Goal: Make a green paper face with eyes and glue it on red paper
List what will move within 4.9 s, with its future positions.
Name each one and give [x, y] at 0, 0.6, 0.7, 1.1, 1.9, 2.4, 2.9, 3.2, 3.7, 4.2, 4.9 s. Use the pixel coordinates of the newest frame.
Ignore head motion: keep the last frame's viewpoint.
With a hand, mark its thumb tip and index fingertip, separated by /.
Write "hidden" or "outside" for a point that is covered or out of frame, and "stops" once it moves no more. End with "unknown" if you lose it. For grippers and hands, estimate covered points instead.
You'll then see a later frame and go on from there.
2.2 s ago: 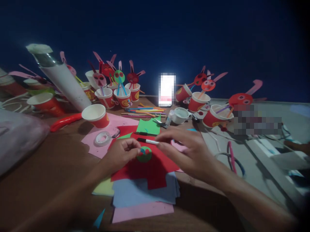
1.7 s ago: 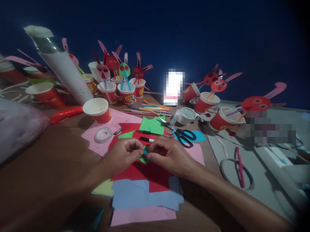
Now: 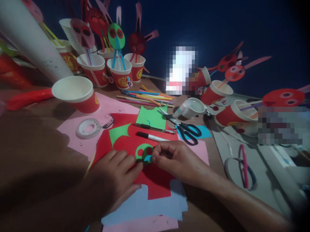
left hand: [138, 178]/[141, 166] [137, 179]/[140, 167] [136, 179]/[139, 169] [137, 183]/[142, 169] [138, 189]/[141, 172] [137, 184]/[140, 173] [137, 185]/[142, 169] [138, 183]/[143, 167] [138, 180]/[141, 170] [138, 181]/[142, 167] [130, 173]/[142, 163]
right hand: [156, 158]/[157, 164] [152, 159]/[151, 164] [153, 157]/[152, 162] [151, 158]/[152, 163] [152, 162]/[151, 167] [153, 162]/[152, 166] [151, 162]/[152, 167] [151, 162]/[152, 167] [152, 158]/[156, 165] [158, 167]/[150, 166] [156, 160]/[151, 160]

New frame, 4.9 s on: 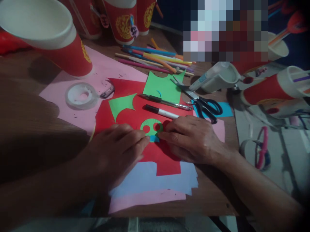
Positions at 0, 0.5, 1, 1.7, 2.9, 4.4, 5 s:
left hand: [136, 151]/[150, 141] [134, 143]/[145, 140] [135, 145]/[146, 140] [135, 146]/[146, 139] [130, 148]/[148, 142] [134, 148]/[147, 140] [133, 149]/[148, 143]
right hand: [167, 139]/[160, 138] [168, 140]/[163, 141] [163, 142]/[162, 144] [162, 138]/[161, 141] [162, 139]/[160, 142] [162, 139]/[160, 142] [162, 138]/[163, 140]

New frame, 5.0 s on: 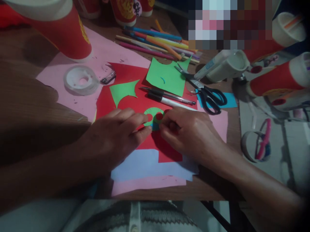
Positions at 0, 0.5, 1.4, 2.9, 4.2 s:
left hand: [135, 135]/[150, 131] [136, 134]/[148, 130] [138, 134]/[146, 131] [133, 124]/[146, 122] [148, 139]/[159, 127]
right hand: [164, 126]/[165, 129] [170, 129]/[166, 130] [168, 133]/[161, 130] [170, 142]/[164, 143] [185, 104]/[180, 104]

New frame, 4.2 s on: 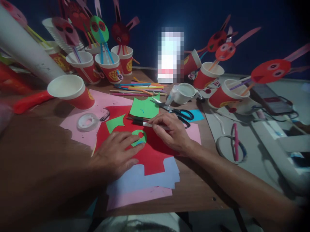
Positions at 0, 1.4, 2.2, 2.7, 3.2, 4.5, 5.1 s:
green paper face with red eyes: [139, 137] [139, 139] [139, 139] [139, 139] [138, 140] [139, 141] [142, 148]
small blue paper mouth piece: [140, 142] [141, 145] [141, 145] [141, 145] [138, 146] [137, 146] [141, 154]
left hand: [135, 156]/[143, 146] [128, 147]/[134, 145] [120, 139]/[120, 146] [122, 139]/[114, 149] [121, 141]/[126, 139] stops
right hand: [155, 126]/[152, 127] [154, 126]/[150, 125] [155, 124]/[156, 126] [154, 125]/[153, 126] [149, 141]/[136, 131] [149, 145]/[136, 132] [146, 140]/[139, 134]

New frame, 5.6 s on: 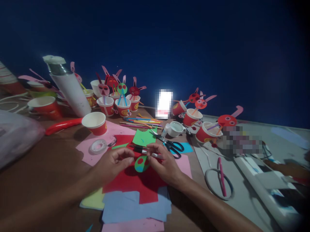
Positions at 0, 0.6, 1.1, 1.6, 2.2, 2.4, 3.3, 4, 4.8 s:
green paper face with red eyes: [141, 164] [138, 165] [135, 163] [138, 163] [137, 162] [137, 162] [138, 162] [136, 156] [136, 156]
small blue paper mouth piece: [139, 168] [134, 170] [132, 168] [137, 169] [135, 169] [135, 169] [137, 168] [135, 163] [135, 163]
left hand: [134, 159]/[134, 160] [135, 159]/[132, 162] [133, 156]/[128, 158] [134, 160]/[129, 160] [133, 159]/[129, 159] [133, 159]/[129, 159] [133, 160]/[129, 162] [130, 156]/[126, 160] [131, 157]/[126, 161]
right hand: [150, 157]/[147, 148] [145, 158]/[144, 148] [146, 156]/[146, 148] [147, 156]/[147, 146] [147, 156]/[147, 147] [145, 159]/[145, 148] [146, 157]/[147, 147] [137, 168]/[140, 172] [139, 166]/[143, 171]

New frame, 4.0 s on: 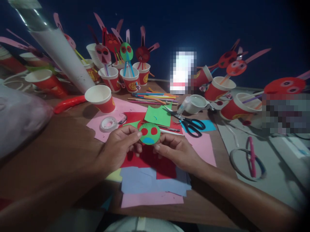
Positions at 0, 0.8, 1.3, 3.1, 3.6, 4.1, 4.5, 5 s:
green paper face with red eyes: [149, 133] [150, 134] [152, 139] [154, 148] stops
small blue paper mouth piece: [149, 140] [149, 141] [152, 146] [155, 154] stops
black and clear ballpoint pen: [164, 128] [164, 128] [164, 128] [164, 128] [164, 128] [164, 128] [164, 128] [157, 125]
left hand: [143, 134]/[139, 138] [144, 135]/[139, 139] [146, 139]/[142, 143] outside/[221, 208] outside [174, 230]/[186, 225] [124, 105]/[127, 105] [126, 116]/[120, 121]
right hand: [153, 146]/[156, 150] [155, 145]/[159, 149] [162, 136]/[165, 142] unknown

